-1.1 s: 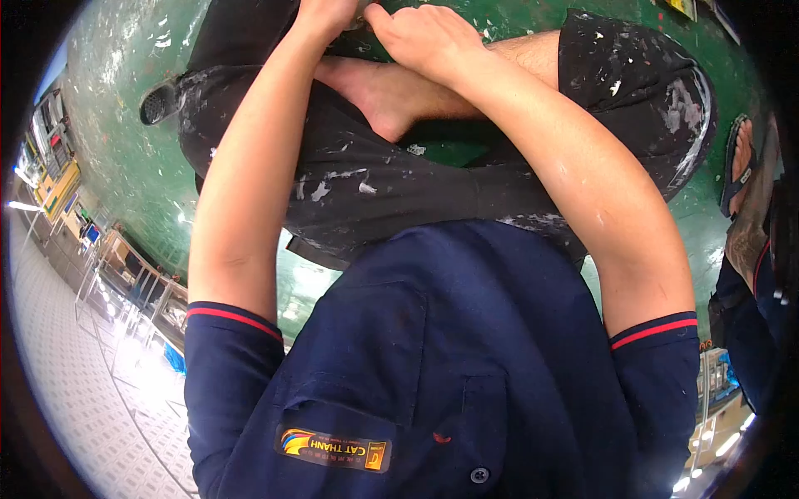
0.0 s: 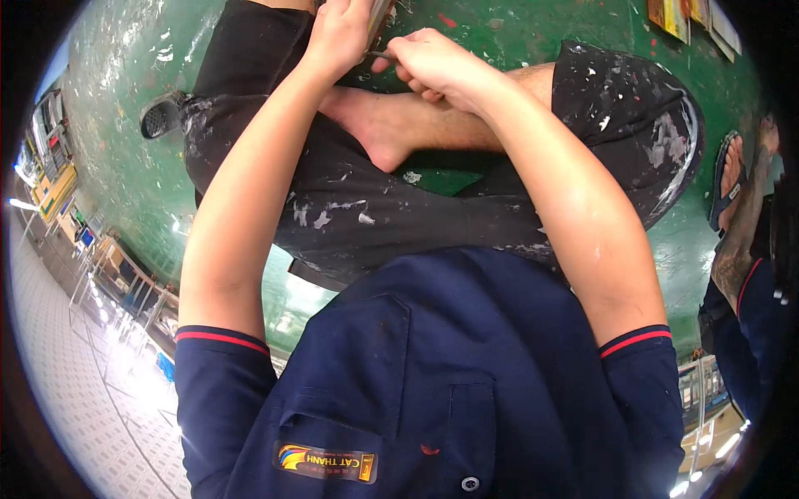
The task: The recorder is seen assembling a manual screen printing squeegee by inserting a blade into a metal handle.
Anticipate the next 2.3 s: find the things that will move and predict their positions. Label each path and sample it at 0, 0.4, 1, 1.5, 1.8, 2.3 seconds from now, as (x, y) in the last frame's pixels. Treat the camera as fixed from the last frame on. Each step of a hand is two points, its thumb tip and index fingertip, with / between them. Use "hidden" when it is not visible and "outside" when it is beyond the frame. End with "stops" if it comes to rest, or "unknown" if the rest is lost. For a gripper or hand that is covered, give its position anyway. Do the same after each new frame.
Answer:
metal squeegee with orange blade: (378, 17) (387, 6) (384, 4) outside outside (223, 3)
silver hex key: (380, 55) (383, 53) (367, 57) (436, 57) (500, 64) (642, 112)
left hand: outside outside outside outside outside (123, 65)/outside
right hand: (393, 50)/(382, 69) (403, 61)/(399, 51) (377, 61)/(378, 58) (380, 58)/(380, 57) (506, 88)/(497, 69) (643, 170)/(618, 131)

